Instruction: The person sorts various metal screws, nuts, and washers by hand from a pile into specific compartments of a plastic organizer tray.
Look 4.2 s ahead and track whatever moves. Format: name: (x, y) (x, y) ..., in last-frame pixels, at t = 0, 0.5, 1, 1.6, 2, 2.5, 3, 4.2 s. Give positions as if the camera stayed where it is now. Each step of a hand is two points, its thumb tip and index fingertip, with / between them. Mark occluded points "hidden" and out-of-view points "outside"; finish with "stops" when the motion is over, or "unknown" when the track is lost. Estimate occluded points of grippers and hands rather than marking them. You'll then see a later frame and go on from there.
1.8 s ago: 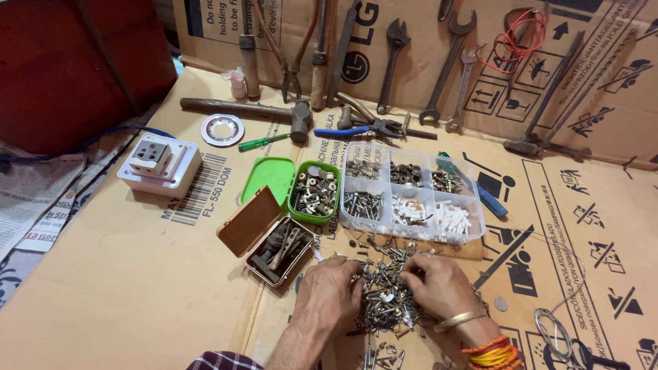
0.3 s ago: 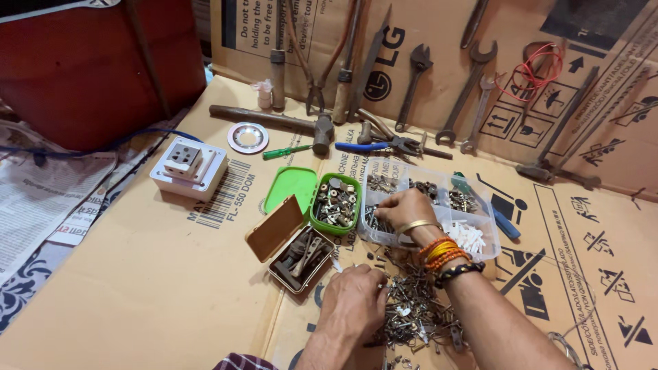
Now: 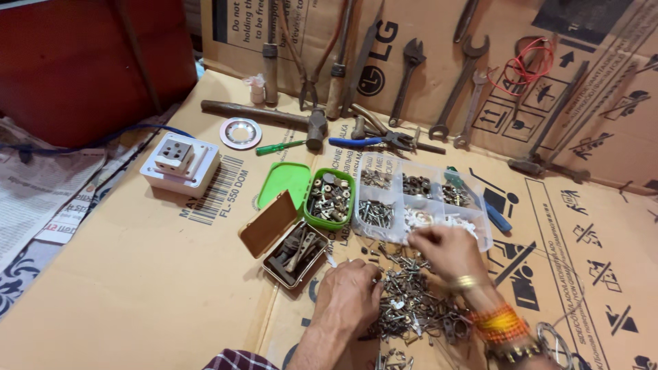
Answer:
small metal screw: hidden hidden hidden (423, 249) (387, 175) hidden hidden hidden
right hand: (416, 242)/(418, 238) (451, 279)/(452, 266) (397, 273)/(396, 267) (426, 251)/(421, 242) (391, 174)/(391, 169) (449, 244)/(450, 239) (437, 268)/(431, 254) (449, 246)/(447, 238)

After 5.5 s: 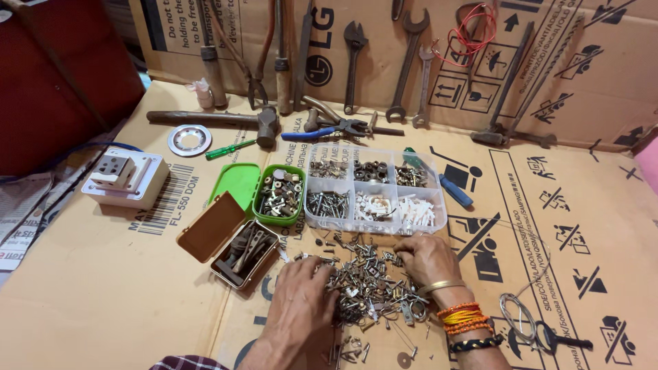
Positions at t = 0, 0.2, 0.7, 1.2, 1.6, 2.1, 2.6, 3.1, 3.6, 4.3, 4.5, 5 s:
small metal screw: hidden (400, 254) (388, 242) (357, 218) hidden hidden hidden hidden hidden hidden hidden hidden
steel screw: hidden hidden hidden hidden hidden hidden hidden (390, 252) (386, 250) (337, 202) (329, 209) hidden
left hand: (333, 293)/(330, 266) (329, 288)/(325, 261) (328, 290)/(323, 267) (325, 286)/(321, 262) stops
right hand: (401, 251)/(399, 247) (400, 254)/(402, 252) (393, 248)/(393, 245) (361, 221)/(363, 216) (362, 211)/(363, 205) (421, 262)/(421, 257) (388, 264)/(385, 252) (394, 251)/(392, 255) (390, 248)/(385, 257) (341, 199)/(344, 196) (332, 212)/(335, 208) (394, 278)/(394, 271)

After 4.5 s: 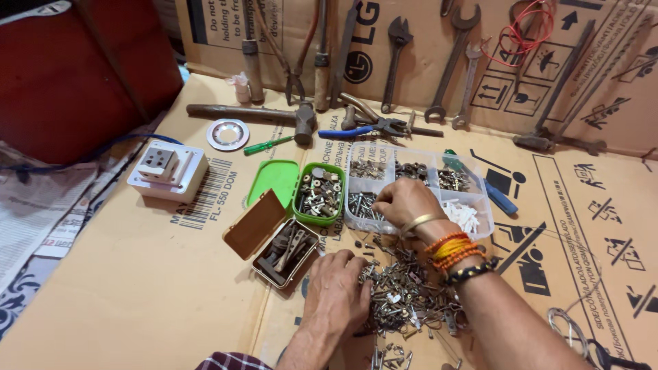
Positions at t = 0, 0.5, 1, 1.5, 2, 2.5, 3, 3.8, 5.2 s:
right hand: (377, 211)/(380, 206) (441, 282)/(441, 275) (430, 280)/(431, 277) (469, 245)/(466, 238) (495, 228)/(498, 220) (436, 256)/(434, 245) (425, 262)/(424, 254) (426, 271)/(422, 251) (488, 244)/(487, 235)

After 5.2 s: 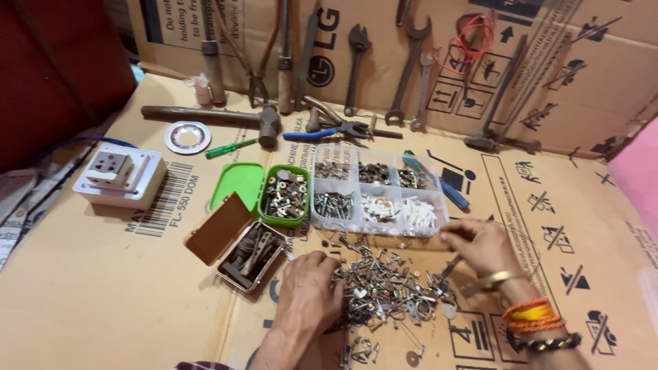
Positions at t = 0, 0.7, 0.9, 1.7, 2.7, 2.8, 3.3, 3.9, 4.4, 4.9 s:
small metal screw: hidden hidden (415, 259) (348, 167) hidden hidden hidden hidden hidden hidden
thin steel screw: hidden hidden hidden hidden hidden (406, 266) (399, 243) (351, 194) hidden hidden
right hand: (446, 237)/(446, 229) (417, 260)/(417, 253) (417, 263)/(422, 256) (350, 170)/(352, 163) (415, 272)/(413, 268) (413, 270)/(412, 266) (403, 249)/(402, 238) (349, 202)/(349, 193) (409, 255)/(408, 247) (401, 257)/(392, 243)

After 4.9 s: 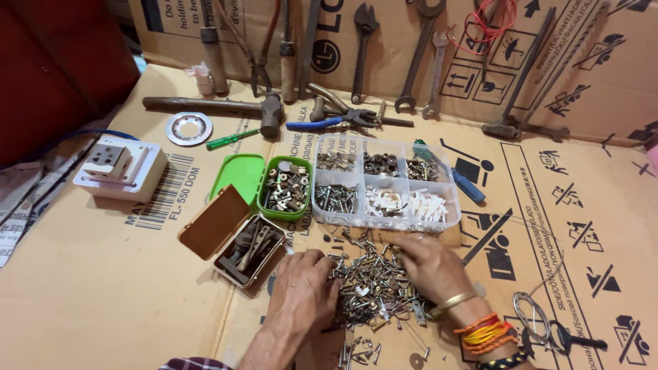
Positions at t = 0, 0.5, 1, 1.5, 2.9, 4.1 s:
small silver screw: hidden hidden (399, 259) (400, 246) (345, 159) hidden
right hand: (401, 254)/(392, 239) (402, 262)/(392, 250) (404, 263)/(402, 256) (403, 248)/(402, 249) (347, 164)/(349, 156) (418, 303)/(420, 289)

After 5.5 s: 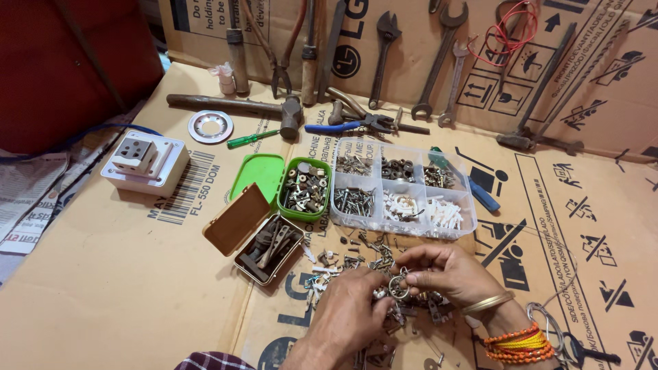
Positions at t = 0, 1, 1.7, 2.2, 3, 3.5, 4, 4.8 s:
metal key ring: (398, 287) (398, 278) (386, 263) (354, 195) (314, 179) stops
small silver metal fastener: hidden hidden hidden (379, 287) (367, 270) (367, 271) (371, 259) (371, 210)
left hand: (395, 303)/(387, 285) (385, 278)/(379, 280) (388, 291)/(382, 292) (380, 286)/(375, 282) (362, 257)/(361, 261) (364, 258)/(368, 263) (367, 256)/(374, 259) (368, 273)/(358, 249)
right hand: (410, 277)/(399, 262) (408, 262)/(398, 261) (395, 262)/(391, 254) (358, 197)/(357, 193) (377, 289)/(376, 273) (373, 275)/(372, 267) (366, 292)/(359, 282) (379, 213)/(378, 211)

